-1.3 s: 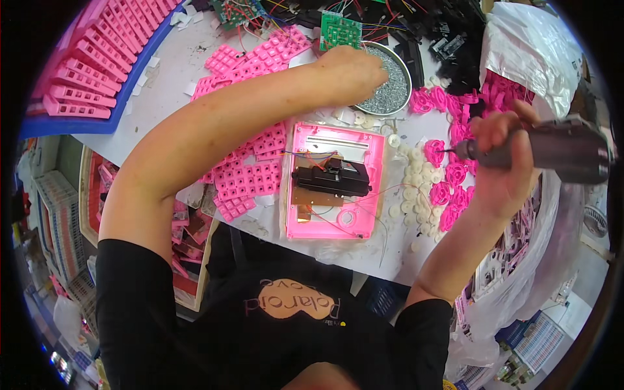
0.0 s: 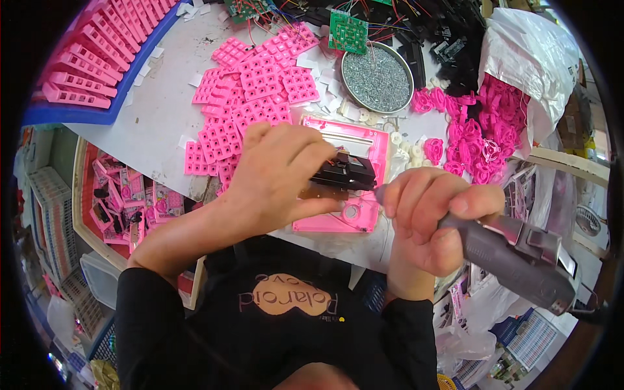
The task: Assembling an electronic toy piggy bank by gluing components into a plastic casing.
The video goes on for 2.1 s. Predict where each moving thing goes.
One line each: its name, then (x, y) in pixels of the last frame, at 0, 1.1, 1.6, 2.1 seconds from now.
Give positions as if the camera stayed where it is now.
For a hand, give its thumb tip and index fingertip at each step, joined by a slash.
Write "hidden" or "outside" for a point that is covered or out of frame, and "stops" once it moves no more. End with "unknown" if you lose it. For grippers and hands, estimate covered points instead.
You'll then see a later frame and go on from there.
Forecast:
gray electric screwdriver: (495, 252) (454, 225) (450, 222) (449, 195)
right hand: (434, 250)/(462, 205) (363, 195)/(396, 174) (364, 198)/(395, 169) (361, 220)/(380, 131)

